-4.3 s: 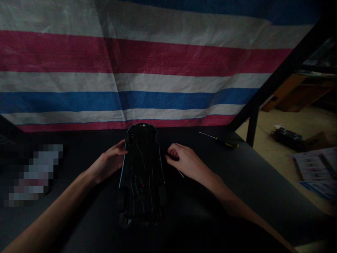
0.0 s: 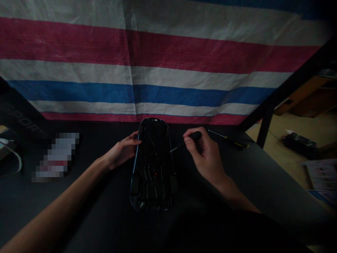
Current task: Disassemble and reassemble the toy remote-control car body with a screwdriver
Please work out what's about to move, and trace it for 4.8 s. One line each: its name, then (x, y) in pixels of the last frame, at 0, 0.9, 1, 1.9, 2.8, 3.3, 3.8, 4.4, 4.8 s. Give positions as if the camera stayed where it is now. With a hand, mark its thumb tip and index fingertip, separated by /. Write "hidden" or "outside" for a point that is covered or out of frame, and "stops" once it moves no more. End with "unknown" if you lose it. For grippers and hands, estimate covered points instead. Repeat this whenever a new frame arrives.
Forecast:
small black-handled screwdriver: (187, 141) (173, 132) (176, 133) (180, 139) (181, 141) (179, 138) (182, 138) (177, 138) (179, 137)
right hand: (185, 139)/(185, 138) (163, 129)/(167, 130) (167, 128)/(169, 132) (174, 137)/(173, 135) (176, 138)/(171, 133) (175, 137)/(172, 132) (175, 133)/(176, 136) (171, 134)/(171, 132) (171, 134)/(175, 139)

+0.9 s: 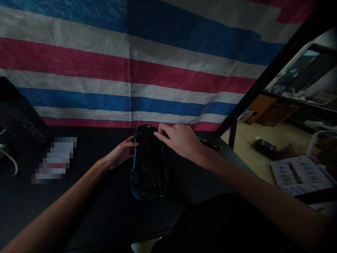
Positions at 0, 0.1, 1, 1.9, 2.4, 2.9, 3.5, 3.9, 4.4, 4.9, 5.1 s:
small black-handled screwdriver: (165, 135) (167, 136) (171, 140) (171, 141) (170, 139) (172, 140) (168, 139) (169, 138) (176, 134) (197, 145) (194, 145)
right hand: (158, 132)/(160, 133) (160, 131)/(161, 135) (166, 138)/(165, 137) (167, 139)/(164, 135) (166, 138)/(164, 135) (167, 135)/(167, 138) (163, 136)/(163, 135) (164, 136)/(166, 140) (172, 120)/(173, 130) (193, 147)/(192, 148) (191, 147)/(190, 148)

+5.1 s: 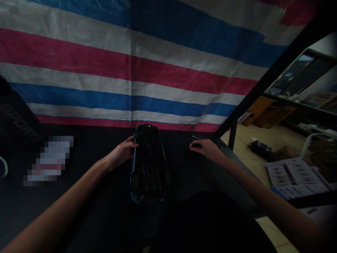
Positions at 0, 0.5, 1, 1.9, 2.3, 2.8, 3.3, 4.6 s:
small black-handled screwdriver: (195, 146) (179, 141) (142, 145) (144, 137) (144, 135) (143, 138) (139, 139) (176, 135)
right hand: (192, 148)/(190, 148) (173, 144)/(171, 144) (138, 151)/(136, 149) (138, 136)/(140, 140) (137, 132)/(140, 138) (134, 136)/(136, 136) (133, 139)/(130, 137) (177, 116)/(176, 128)

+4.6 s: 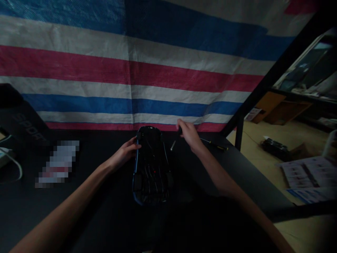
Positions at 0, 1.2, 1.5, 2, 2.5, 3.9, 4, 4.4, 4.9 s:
small black-handled screwdriver: (177, 136) hidden hidden hidden hidden (173, 139) (173, 140) (173, 139) (167, 143)
left hand: (142, 146)/(144, 137) (136, 149)/(139, 142) (136, 149)/(139, 142) (136, 151)/(139, 142) (133, 147)/(136, 138) (142, 144)/(139, 135) stops
right hand: (178, 118)/(177, 129) (170, 144)/(167, 146) (170, 144)/(167, 145) (170, 144)/(167, 146) (168, 147)/(165, 147) (173, 140)/(180, 131) (173, 139)/(179, 131) (173, 141)/(177, 131) (171, 143)/(163, 133)

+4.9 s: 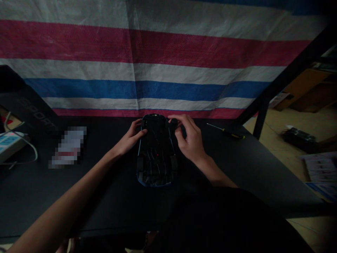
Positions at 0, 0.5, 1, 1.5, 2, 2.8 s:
small black-handled screwdriver: (173, 129) (152, 150) (150, 152) (179, 126) (178, 126) (168, 123)
right hand: (177, 128)/(169, 117) (147, 151)/(146, 156) (151, 153)/(153, 146) (178, 125)/(179, 115) (178, 124)/(177, 116) (165, 121)/(163, 122)

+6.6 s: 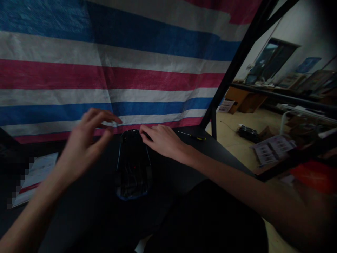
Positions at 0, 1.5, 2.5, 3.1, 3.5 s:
small black-handled screwdriver: (145, 136) (151, 138) stops
left hand: (122, 131)/(126, 126) (136, 149)/(137, 140) stops
right hand: (143, 136)/(141, 134) (147, 136)/(145, 138) (147, 139)/(143, 133) (147, 138)/(146, 140) (148, 138)/(146, 138)

